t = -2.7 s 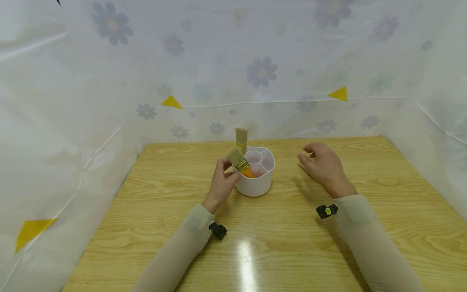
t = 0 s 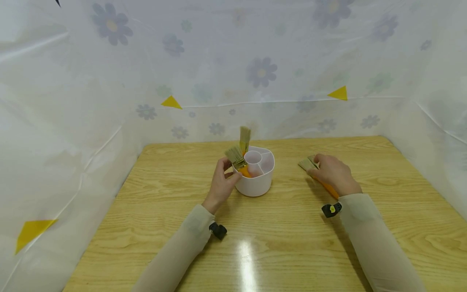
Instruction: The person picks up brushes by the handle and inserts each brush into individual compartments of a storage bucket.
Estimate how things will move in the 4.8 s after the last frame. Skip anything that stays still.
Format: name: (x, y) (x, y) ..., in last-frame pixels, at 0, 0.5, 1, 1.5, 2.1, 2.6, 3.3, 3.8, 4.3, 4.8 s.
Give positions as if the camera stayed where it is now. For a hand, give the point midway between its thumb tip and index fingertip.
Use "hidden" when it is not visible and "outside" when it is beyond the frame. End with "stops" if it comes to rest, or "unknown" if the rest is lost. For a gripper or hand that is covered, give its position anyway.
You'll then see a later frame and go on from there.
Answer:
orange-handled paintbrush: (315, 174) (315, 173) (315, 173) (314, 174) (314, 175) (314, 175) (313, 175) (312, 173) (311, 168) (309, 163)

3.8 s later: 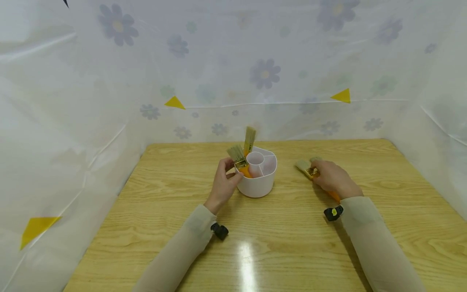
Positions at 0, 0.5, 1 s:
orange-handled paintbrush: (314, 175) (314, 170) (312, 165)
right hand: (314, 173) (312, 168) (311, 163)

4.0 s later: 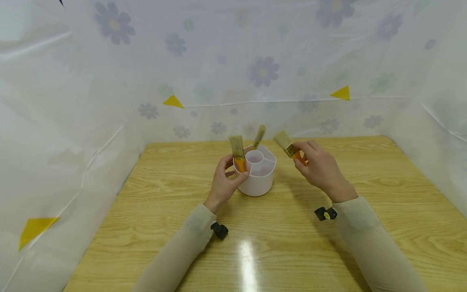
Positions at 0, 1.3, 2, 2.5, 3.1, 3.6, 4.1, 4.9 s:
orange-handled paintbrush: (296, 155) (292, 154) (288, 153) (284, 154) (278, 153) (273, 151) (267, 149) (259, 141)
right hand: (297, 153) (292, 152) (289, 152) (284, 153) (277, 151) (273, 149) (268, 146) (259, 136)

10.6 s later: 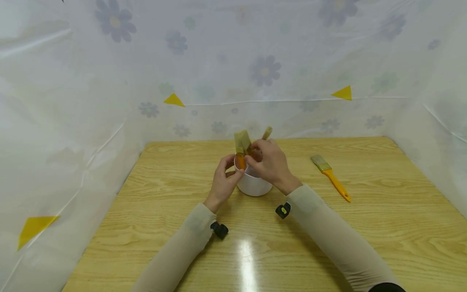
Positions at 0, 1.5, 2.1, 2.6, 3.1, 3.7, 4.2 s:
right hand: (251, 153) (256, 155) (262, 157) (271, 158) (280, 162) (289, 159) (300, 155)

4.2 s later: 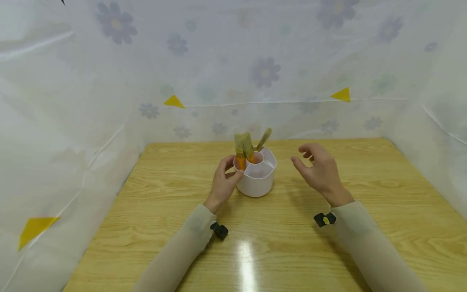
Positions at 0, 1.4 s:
right hand: (299, 156) (314, 153)

